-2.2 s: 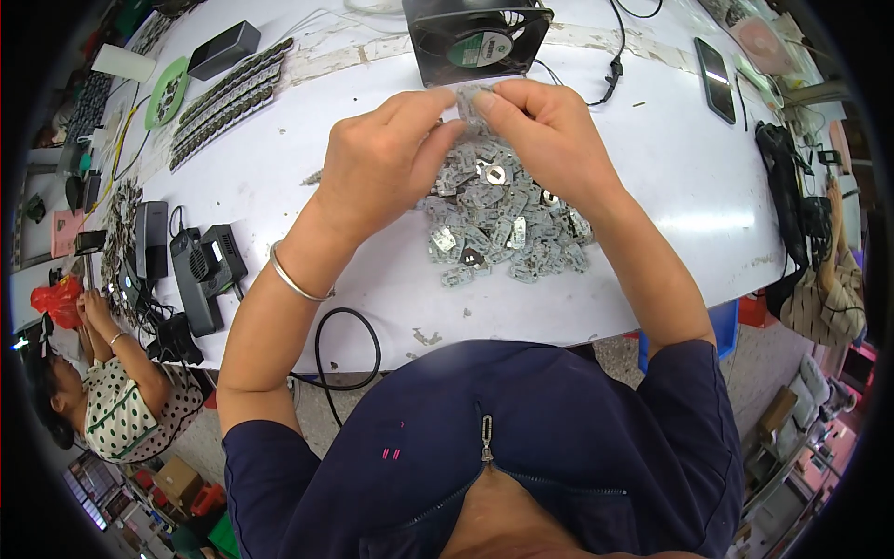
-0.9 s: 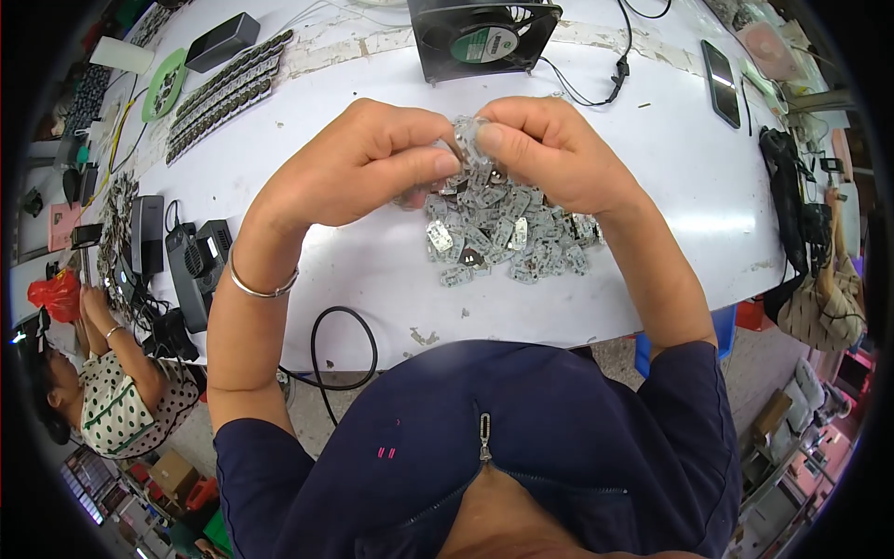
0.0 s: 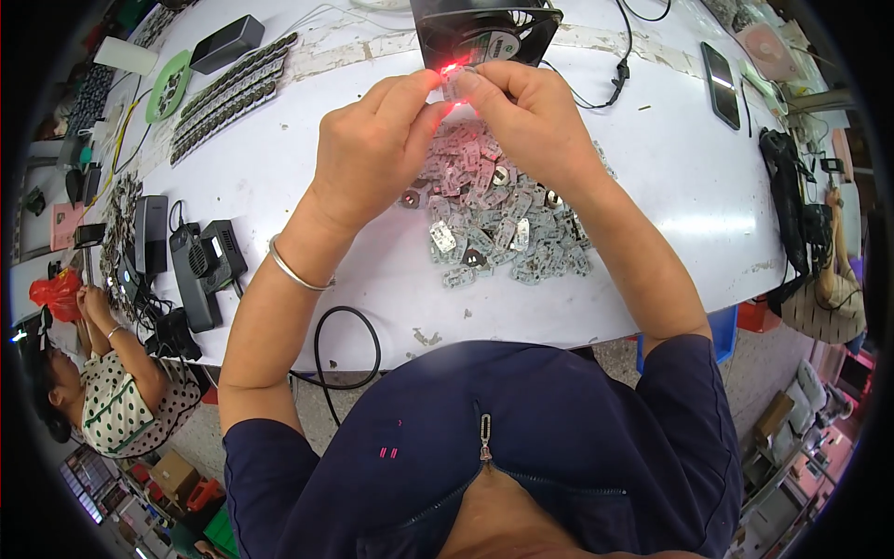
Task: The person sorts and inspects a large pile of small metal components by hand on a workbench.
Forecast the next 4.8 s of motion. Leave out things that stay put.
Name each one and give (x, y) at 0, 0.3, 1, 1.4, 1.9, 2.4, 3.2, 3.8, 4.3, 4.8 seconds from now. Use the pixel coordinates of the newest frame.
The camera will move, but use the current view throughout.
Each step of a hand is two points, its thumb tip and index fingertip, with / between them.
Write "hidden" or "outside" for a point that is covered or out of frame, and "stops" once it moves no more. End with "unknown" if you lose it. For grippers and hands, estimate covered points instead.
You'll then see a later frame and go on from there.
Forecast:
short strip of small circuit boards: (447, 89) (465, 123) (460, 180) (459, 158) (468, 119) (441, 83) (476, 158) (460, 141) (443, 172) (463, 114)
left hand: (438, 106)/(437, 74) (459, 137)/(457, 115) (484, 198)/(528, 97) (465, 176)/(437, 196) (444, 129)/(461, 100) (425, 99)/(424, 73) (489, 180)/(519, 110) (460, 164)/(447, 177) (445, 189)/(448, 194) (444, 121)/(454, 96)
right hand: (462, 81)/(478, 113) (489, 121)/(504, 146) (478, 170)/(485, 184) (489, 154)/(503, 164) (485, 116)/(504, 140) (461, 81)/(482, 111) (502, 165)/(507, 174) (492, 136)/(505, 153) (473, 146)/(474, 167) (483, 111)/(508, 138)

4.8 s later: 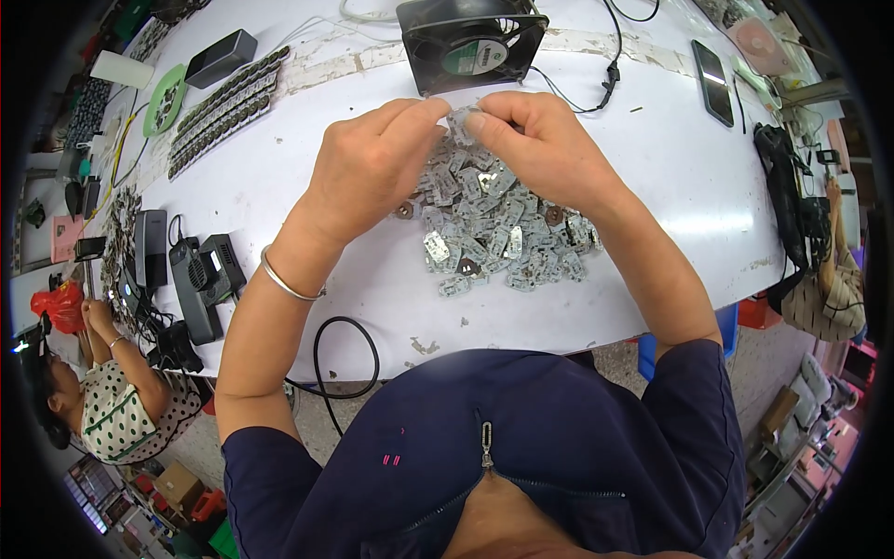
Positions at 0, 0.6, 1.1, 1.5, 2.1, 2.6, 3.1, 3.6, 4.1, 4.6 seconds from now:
short strip of small circuit boards: (453, 124) (442, 95) (472, 141) (470, 170) (460, 158) (473, 127) (470, 110) (465, 90) (493, 155) (465, 146)
left hand: (434, 132)/(443, 107) (431, 110)/(429, 86) (473, 155)/(474, 123) (484, 191)/(514, 115) (463, 181)/(443, 203) (451, 138)/(465, 104) (452, 118)/(459, 95) (456, 110)/(454, 86) (490, 178)/(515, 115) (475, 169)/(483, 120)
right hand: (473, 121)/(499, 147) (460, 91)/(476, 117) (495, 147)/(513, 163) (495, 180)/(500, 187) (485, 155)/(496, 170) (488, 124)/(511, 152) (481, 109)/(502, 137) (478, 84)/(489, 114) (525, 159)/(526, 167) (493, 150)/(508, 165)

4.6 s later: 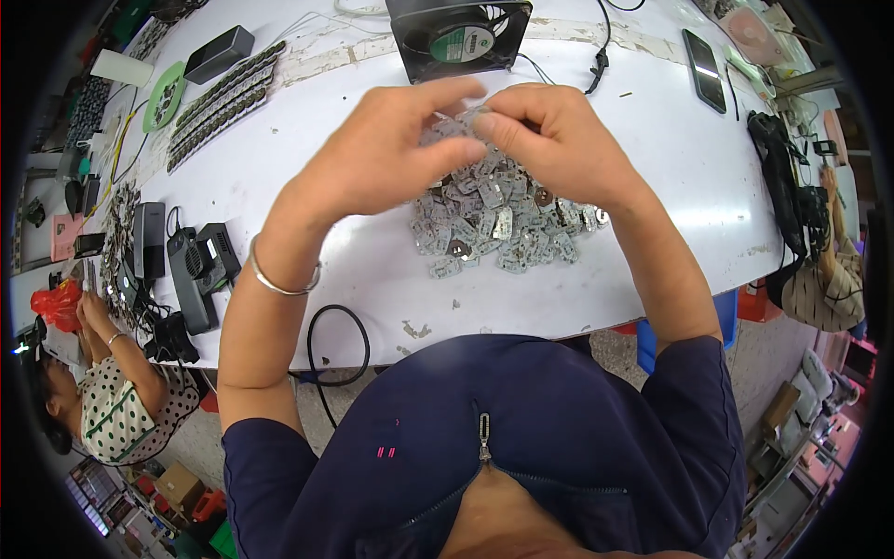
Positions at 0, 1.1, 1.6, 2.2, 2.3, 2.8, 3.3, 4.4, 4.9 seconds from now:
short strip of small circuit boards: (455, 127) (451, 93) (458, 91) (464, 146) (463, 141) (455, 135) (468, 138) (463, 103) (445, 70)
left hand: (466, 149)/(474, 103) (434, 97)/(443, 77) (453, 108)/(447, 89) (486, 175)/(513, 82) (481, 172)/(510, 77) (484, 144)/(493, 80) (466, 150)/(447, 173) (445, 112)/(449, 89) (434, 86)/(430, 67)
right hand: (482, 129)/(498, 145) (463, 88)/(483, 115) (472, 80)/(485, 112) (487, 149)/(492, 164) (486, 141)/(492, 159) (481, 127)/(492, 143) (486, 138)/(504, 155) (476, 102)/(497, 124) (455, 63)/(468, 89)

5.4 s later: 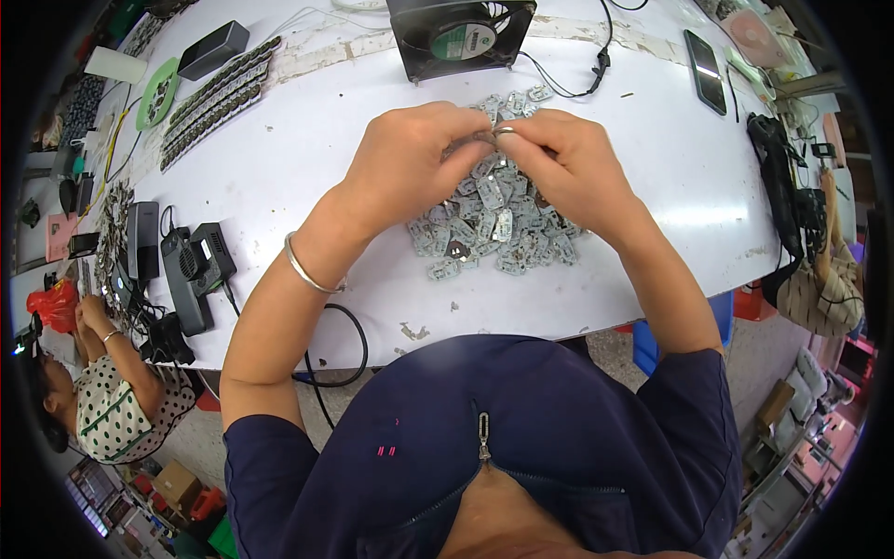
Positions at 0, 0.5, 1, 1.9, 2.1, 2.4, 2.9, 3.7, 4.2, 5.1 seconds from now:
short strip of small circuit boards: (478, 140) (445, 142) (442, 139) (443, 97) (440, 89) (433, 80) (444, 79) (432, 156) (429, 140) (458, 157)
left hand: (477, 148)/(484, 112) (462, 167)/(480, 89) (447, 156)/(426, 182) (423, 105)/(428, 83) (421, 101)/(425, 78) (416, 93)/(416, 66) (436, 102)/(430, 77) (429, 173)/(455, 77) (417, 165)/(413, 49) (456, 173)/(435, 204)
right hand: (503, 136)/(513, 148) (467, 147)/(477, 162) (462, 137)/(470, 147) (458, 93)/(478, 118) (452, 85)/(474, 107) (443, 76)/(463, 102) (456, 75)/(470, 102) (459, 168)/(471, 177) (444, 150)/(453, 159) (466, 154)/(485, 181)

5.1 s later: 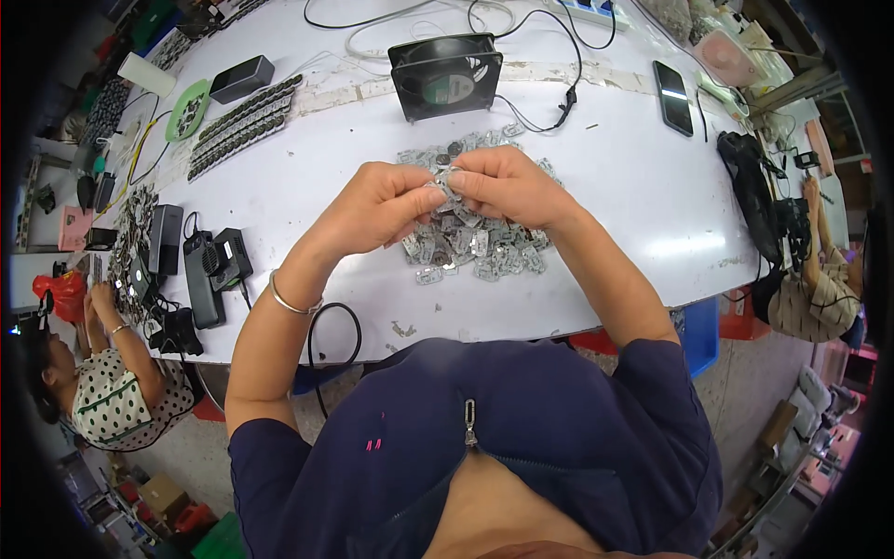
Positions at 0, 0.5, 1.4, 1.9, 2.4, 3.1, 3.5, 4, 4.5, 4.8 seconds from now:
short strip of small circuit boards: (443, 182) (444, 164) (451, 123) (472, 130) (493, 160) (474, 147) (468, 143) (462, 122) (466, 125) hidden
left hand: (441, 194)/(425, 219) (431, 169)/(435, 187) (440, 129)/(442, 113) (463, 139)/(461, 121) (459, 168)/(493, 147) (457, 166)/(470, 125) (455, 153)/(464, 130) (449, 130)/(456, 109) (457, 137)/(454, 122) (496, 168)/(488, 167)
right hand: (449, 179)/(464, 201) (454, 161)/(465, 186) (457, 119)/(458, 131) (478, 125)/(483, 151) (505, 163)/(509, 175) (482, 146)/(489, 171) (474, 139)/(487, 169) (472, 118)/(480, 141) (475, 116)/(473, 141) (517, 157)/(511, 168)

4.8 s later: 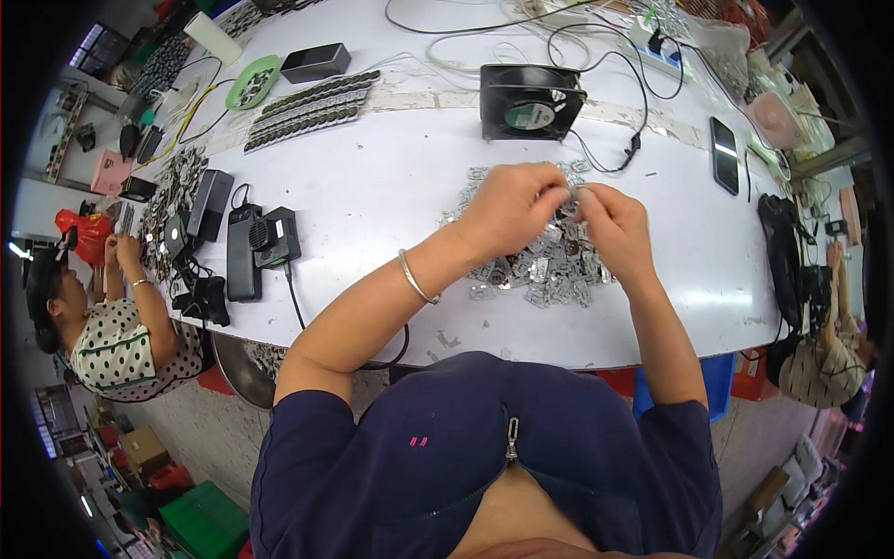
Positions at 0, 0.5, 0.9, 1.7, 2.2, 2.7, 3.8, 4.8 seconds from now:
long strip of circuit boards: (316, 91) (297, 96) (305, 109) (353, 108) (462, 113) (522, 170) (505, 165) (490, 165)
long strip of circuit boards: (310, 112) (287, 116) (287, 131) (335, 132) (348, 135) stops
long strip of circuit boards: (300, 130) (279, 132) (281, 145) (330, 156) stops
pile of small metal components: (542, 259) (560, 221) (564, 217) (581, 217) (564, 255) stops
left hand: (566, 198)/(558, 195) (357, 88)/(350, 70) (357, 115)/(349, 94) (349, 109)/(356, 94) (455, 128)/(482, 94) (504, 187)/(529, 154) (509, 168)/(500, 180) (493, 163)/(498, 157)
right hand: (585, 191)/(576, 200) (445, 256)/(443, 248) (497, 261)/(496, 255) (509, 290)/(506, 281) (567, 169)/(551, 177) (565, 169)/(544, 177) (523, 166)/(534, 188) (512, 159)/(508, 177)

